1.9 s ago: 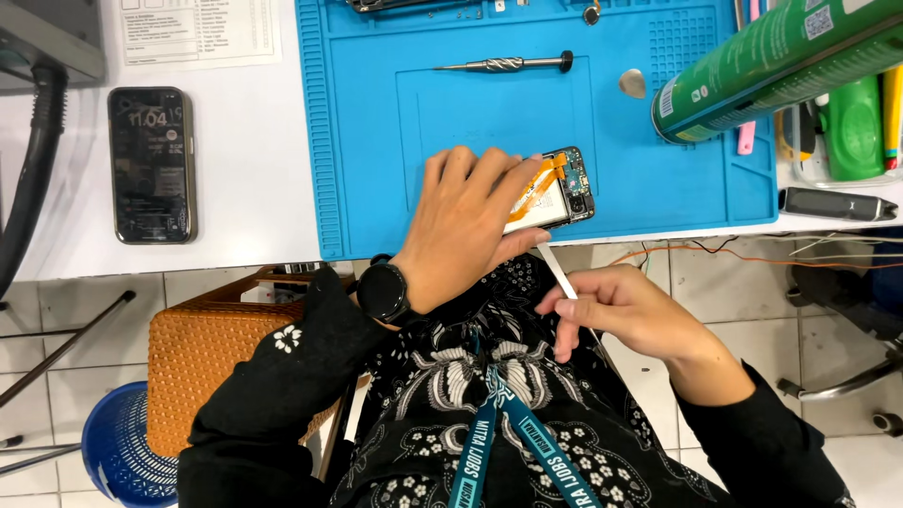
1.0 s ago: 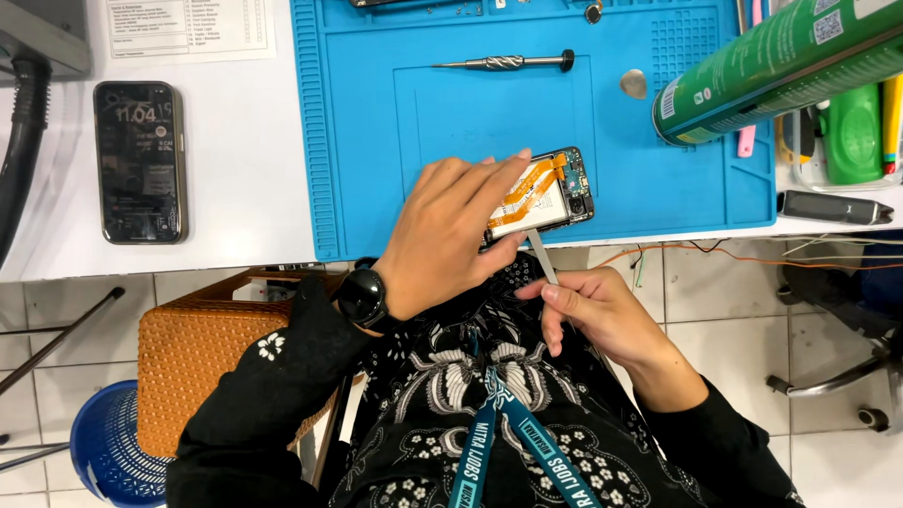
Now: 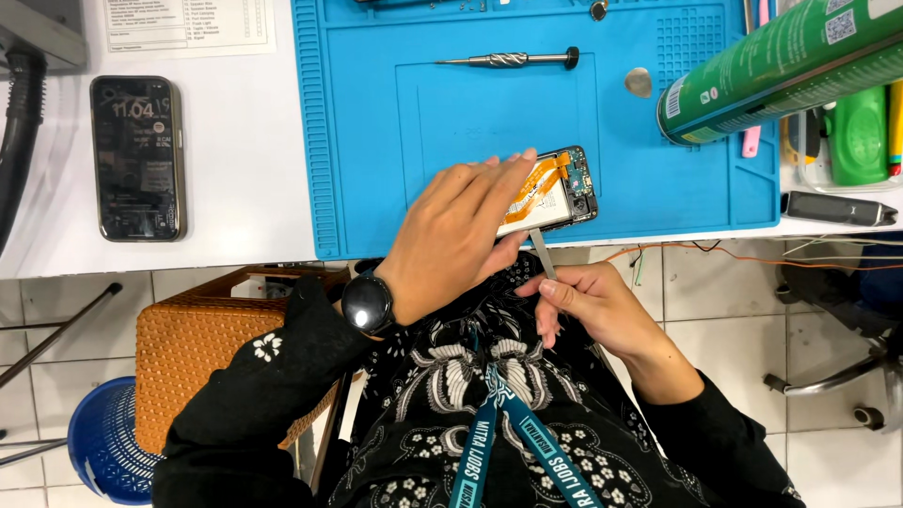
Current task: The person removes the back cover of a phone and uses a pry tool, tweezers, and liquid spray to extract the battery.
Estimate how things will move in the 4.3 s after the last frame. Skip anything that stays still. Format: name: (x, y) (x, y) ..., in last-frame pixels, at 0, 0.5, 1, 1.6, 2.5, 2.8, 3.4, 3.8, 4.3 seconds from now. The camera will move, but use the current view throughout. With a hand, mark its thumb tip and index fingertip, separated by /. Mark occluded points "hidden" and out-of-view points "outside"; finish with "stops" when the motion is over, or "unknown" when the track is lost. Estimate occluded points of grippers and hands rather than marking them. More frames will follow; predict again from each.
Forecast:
metal tweezers: (553, 282) (549, 276) (573, 283) (676, 268) (590, 230) (571, 225) (530, 241) (543, 288) (560, 291)
left hand: (525, 226)/(526, 158) (512, 211)/(524, 157) (524, 240)/(525, 165) (516, 233)/(520, 153) (514, 230)/(523, 154) (511, 232)/(522, 155) (520, 235)/(523, 157) stops
right hand: (540, 284)/(533, 315) (536, 277)/(522, 296) (575, 301)/(565, 307) (721, 283)/(654, 259) (564, 232)/(560, 228) (551, 230)/(550, 226) (529, 249)/(527, 254) (519, 268)/(525, 262) (534, 266)/(532, 251)

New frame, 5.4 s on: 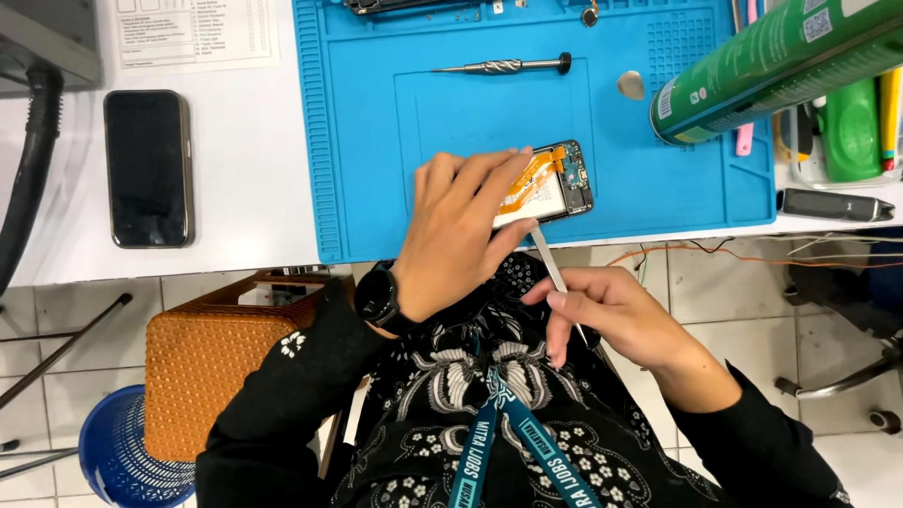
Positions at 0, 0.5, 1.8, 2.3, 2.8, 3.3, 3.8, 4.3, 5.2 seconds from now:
left hand: (535, 220)/(527, 153) (526, 224)/(525, 154) (529, 218)/(521, 153) (529, 218)/(518, 150) (528, 219)/(517, 150) (530, 228)/(512, 137) (535, 220)/(513, 143) stops
right hand: (551, 298)/(526, 303) (554, 277)/(526, 291) (546, 277)/(530, 292) stops

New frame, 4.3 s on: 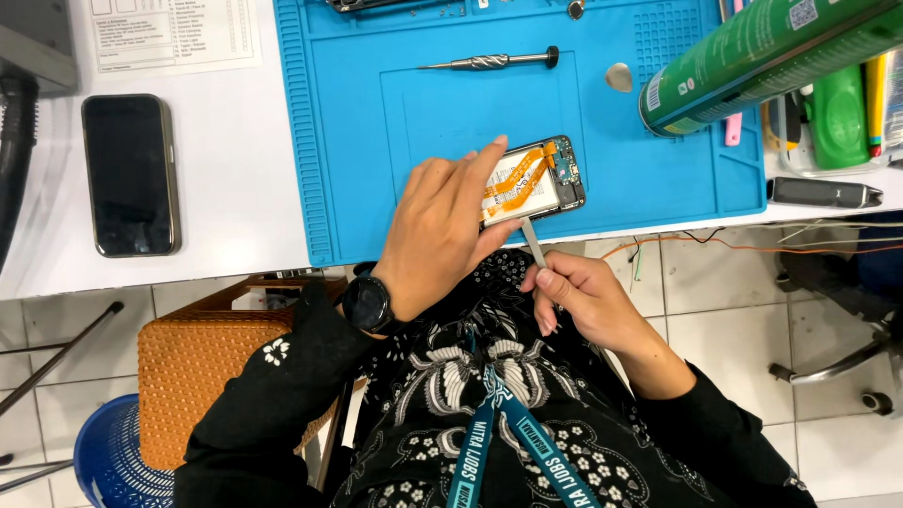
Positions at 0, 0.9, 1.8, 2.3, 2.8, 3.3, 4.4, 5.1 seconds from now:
white phone battery: (514, 185) (514, 185) (514, 185) (515, 186) (520, 176) (513, 179) (500, 198) (503, 196)
metal tweezers: (545, 270) (544, 270) (547, 272) (658, 192) (635, 187) (635, 187) hidden hidden
left hand: (525, 218)/(499, 145) (526, 219)/(500, 146) (526, 217)/(499, 146) (524, 222)/(499, 149) (528, 202)/(497, 119) (522, 214)/(493, 117) (508, 234)/(488, 154) (509, 234)/(489, 159)
right hand: (538, 272)/(527, 292) (535, 271)/(525, 293) (545, 283)/(536, 305) (652, 223)/(679, 244) unknown

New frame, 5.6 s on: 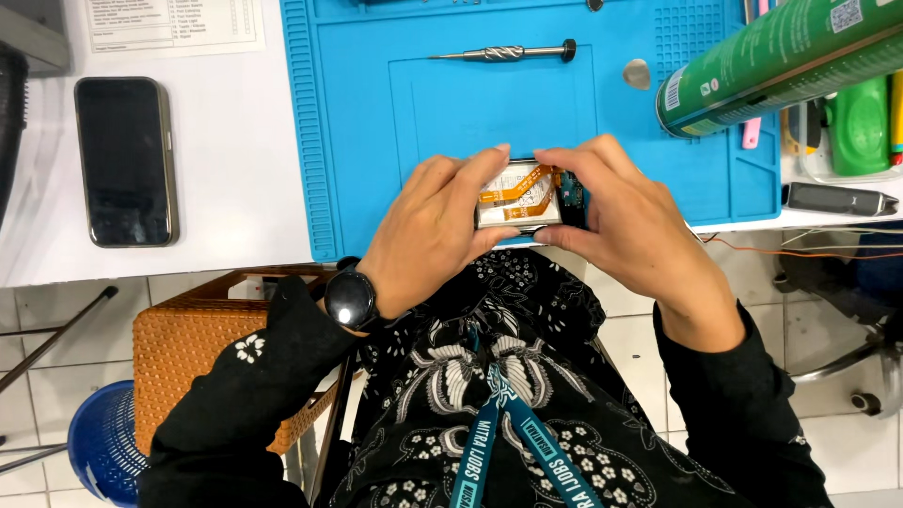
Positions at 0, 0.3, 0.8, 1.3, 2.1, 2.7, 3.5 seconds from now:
white phone battery: (512, 195) (513, 194) (513, 194) (517, 193) (519, 188) (526, 176) (534, 157)
left hand: (520, 233)/(500, 152) (520, 231)/(501, 152) (521, 232)/(502, 150) (523, 228)/(507, 185) (522, 219)/(506, 181) (522, 195)/(505, 178) (526, 166)/(511, 158)
right hand: (541, 237)/(538, 159) (541, 238)/(532, 159) (541, 238)/(545, 176) (541, 237)/(554, 179) (542, 238)/(556, 184) (541, 236)/(560, 178) (536, 240)/(557, 94)

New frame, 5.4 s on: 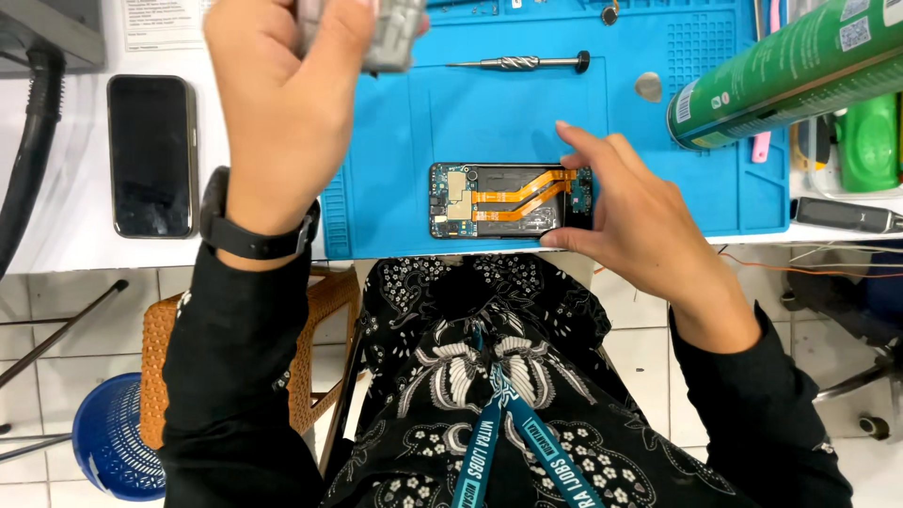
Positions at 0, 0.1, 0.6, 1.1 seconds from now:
white phone battery: (370, 17) (393, 34) (451, 89) (447, 94)
left hand: outside/(397, 2) (392, 13)/outside (440, 66)/(476, 18) (435, 91)/(474, 16)
right hand: (548, 245)/(558, 130) (550, 243)/(564, 133) (545, 229)/(566, 156) (537, 236)/(543, 156)

